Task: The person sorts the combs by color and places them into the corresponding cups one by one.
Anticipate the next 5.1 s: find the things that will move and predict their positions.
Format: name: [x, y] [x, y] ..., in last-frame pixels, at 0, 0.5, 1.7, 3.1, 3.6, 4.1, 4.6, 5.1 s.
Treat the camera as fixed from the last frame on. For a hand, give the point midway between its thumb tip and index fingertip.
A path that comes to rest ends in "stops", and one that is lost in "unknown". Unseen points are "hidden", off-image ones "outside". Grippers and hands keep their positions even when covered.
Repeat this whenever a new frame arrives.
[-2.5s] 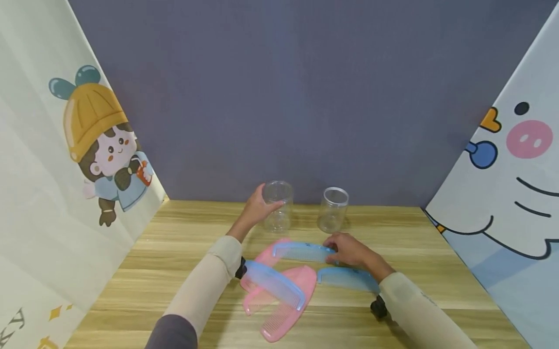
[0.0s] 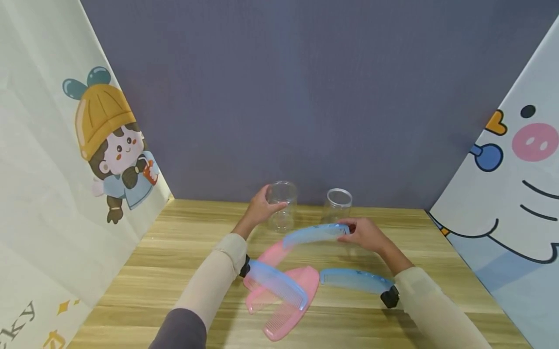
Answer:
blue plastic comb: [316, 234] [320, 224] [316, 191] [286, 200] stops
right hand: [340, 234] [346, 223] [340, 190] [330, 193] [320, 218] [310, 245] [305, 268] [299, 285]

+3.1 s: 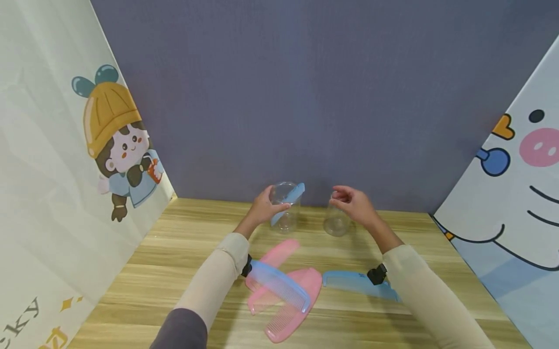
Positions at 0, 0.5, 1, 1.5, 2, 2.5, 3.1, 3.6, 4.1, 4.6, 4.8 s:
blue plastic comb: [279, 284] [279, 284] [279, 284] [279, 284] [279, 284] [283, 281] [285, 280] [288, 275] [291, 269] [300, 255] [300, 253]
right hand: [334, 195] [324, 220] [314, 247] [308, 270] [303, 287] [300, 297] [302, 294] [309, 282] [315, 275] [322, 259] [323, 255]

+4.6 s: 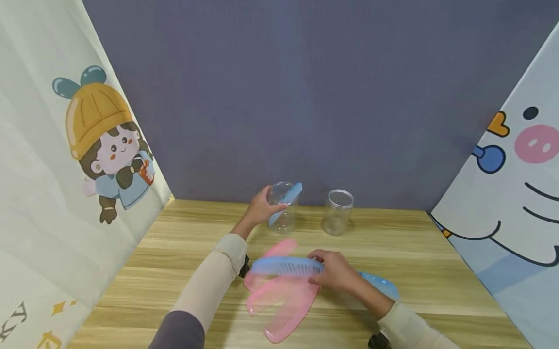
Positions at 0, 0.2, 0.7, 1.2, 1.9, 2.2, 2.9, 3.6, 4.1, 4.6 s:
blue plastic comb: [288, 267] [289, 264] [292, 257] [294, 255] [304, 236] [308, 227] [311, 210] [316, 189] [311, 185] [303, 183]
right hand: [311, 272] [312, 268] [315, 258] [318, 255] [328, 235] [333, 226] [337, 208] [341, 187] [331, 179] [323, 173]

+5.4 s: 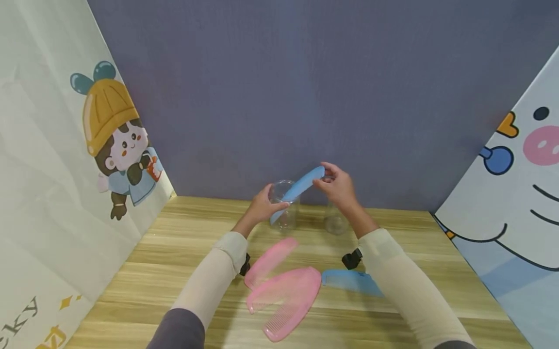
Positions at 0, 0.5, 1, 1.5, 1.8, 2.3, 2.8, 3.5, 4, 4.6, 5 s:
blue plastic comb: [300, 185] [293, 202] stops
blue plastic comb: [360, 282] [360, 282] [360, 282] [360, 282] [360, 282] [360, 282] [360, 282] [360, 282] [367, 294] [366, 294] [367, 288]
right hand: [320, 171] [328, 180] [337, 216] [347, 243] [351, 251] [360, 265] [365, 277] [377, 298] [387, 301] [393, 305] [392, 295]

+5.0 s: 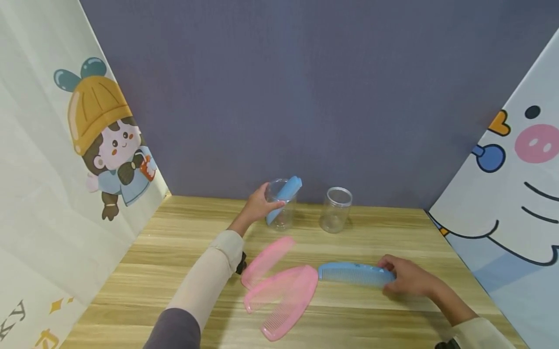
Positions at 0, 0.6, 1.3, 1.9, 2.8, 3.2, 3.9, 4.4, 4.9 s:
blue plastic comb: [357, 273] [360, 268] [360, 263] [360, 256] [352, 236] [349, 223] [339, 201] [333, 190] [318, 181]
right hand: [385, 283] [386, 271] [387, 261] [386, 253] [380, 232] [377, 218] [367, 197] [362, 186] [346, 177]

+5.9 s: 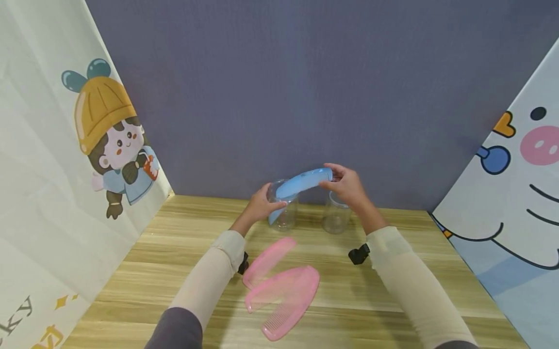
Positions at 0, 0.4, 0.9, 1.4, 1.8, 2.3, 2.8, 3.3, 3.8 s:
blue plastic comb: [303, 181] [287, 195] stops
left hand: [281, 193] [281, 193] [281, 193] [279, 194] [271, 211] [266, 243] [262, 262] [259, 272] [261, 272]
right hand: [325, 173] [329, 172] [339, 177] [350, 184] [353, 191] [353, 198] [350, 199] stops

